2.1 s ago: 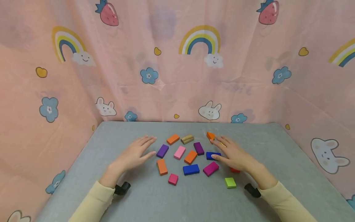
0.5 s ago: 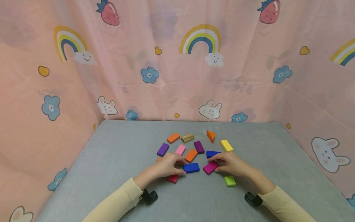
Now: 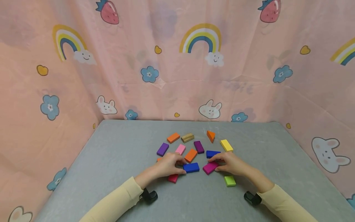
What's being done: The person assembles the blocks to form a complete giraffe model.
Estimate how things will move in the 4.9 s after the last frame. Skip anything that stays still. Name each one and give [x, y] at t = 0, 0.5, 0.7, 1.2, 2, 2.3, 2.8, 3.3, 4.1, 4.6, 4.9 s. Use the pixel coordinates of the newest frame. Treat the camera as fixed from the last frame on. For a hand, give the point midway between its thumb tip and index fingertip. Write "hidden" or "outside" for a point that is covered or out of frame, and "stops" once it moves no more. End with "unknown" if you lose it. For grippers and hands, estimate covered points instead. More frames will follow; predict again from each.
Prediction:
blue rectangular block: [191, 168] [191, 168] [191, 168] [190, 174] [188, 176] stops
magenta rectangular block: [211, 167] [211, 167] [211, 167] [211, 167] [211, 166] [211, 167] [211, 167] [211, 167] [211, 166] [197, 165] [191, 166]
left hand: [192, 168] [192, 168] [191, 168] [189, 173] [188, 175] [188, 175] [187, 173] [190, 186] stops
right hand: [216, 165] [217, 165] [217, 165] [216, 165] [216, 165] [216, 165] [217, 165] [216, 165] [217, 165] [203, 164] [197, 165]

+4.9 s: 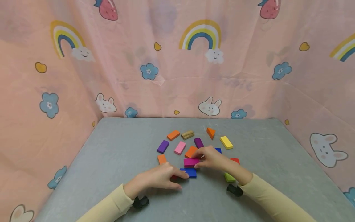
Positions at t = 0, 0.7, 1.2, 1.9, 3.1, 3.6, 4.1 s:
right hand: [198, 162] [194, 164] [194, 164] [199, 160] [221, 150] stops

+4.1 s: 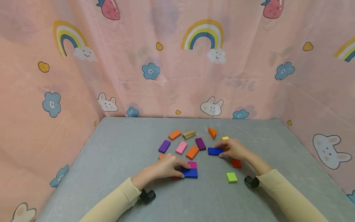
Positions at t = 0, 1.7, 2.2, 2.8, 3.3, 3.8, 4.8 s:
blue rectangular block: [215, 151] [207, 169] [205, 172] stops
right hand: [221, 151] [214, 168] [212, 172] [211, 173] [211, 173] [204, 150] [197, 149]

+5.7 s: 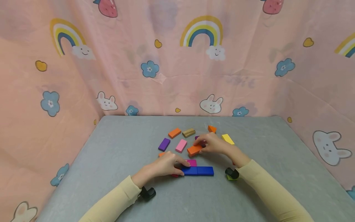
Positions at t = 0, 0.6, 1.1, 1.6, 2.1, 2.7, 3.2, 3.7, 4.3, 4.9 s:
orange rectangular block: [195, 150] [203, 156] [205, 159] [205, 161] stops
right hand: [201, 148] [210, 156] [212, 159] [212, 161] [211, 162] [210, 162] [210, 162] [210, 162] [220, 148] [233, 137]

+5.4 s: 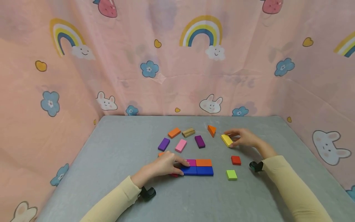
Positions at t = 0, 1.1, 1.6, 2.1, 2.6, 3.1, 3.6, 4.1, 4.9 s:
yellow rectangular block: [227, 141] [227, 144] [219, 159] [214, 174] [212, 182] stops
right hand: [231, 139] [230, 144] [222, 160] [218, 173] [215, 181] [214, 184] [219, 181] stops

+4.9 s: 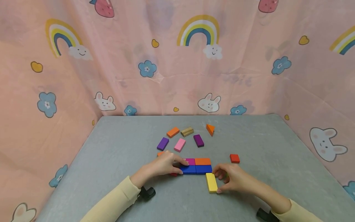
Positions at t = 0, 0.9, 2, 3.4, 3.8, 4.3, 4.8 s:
right hand: [218, 181] [217, 180] [227, 164] [212, 167] stops

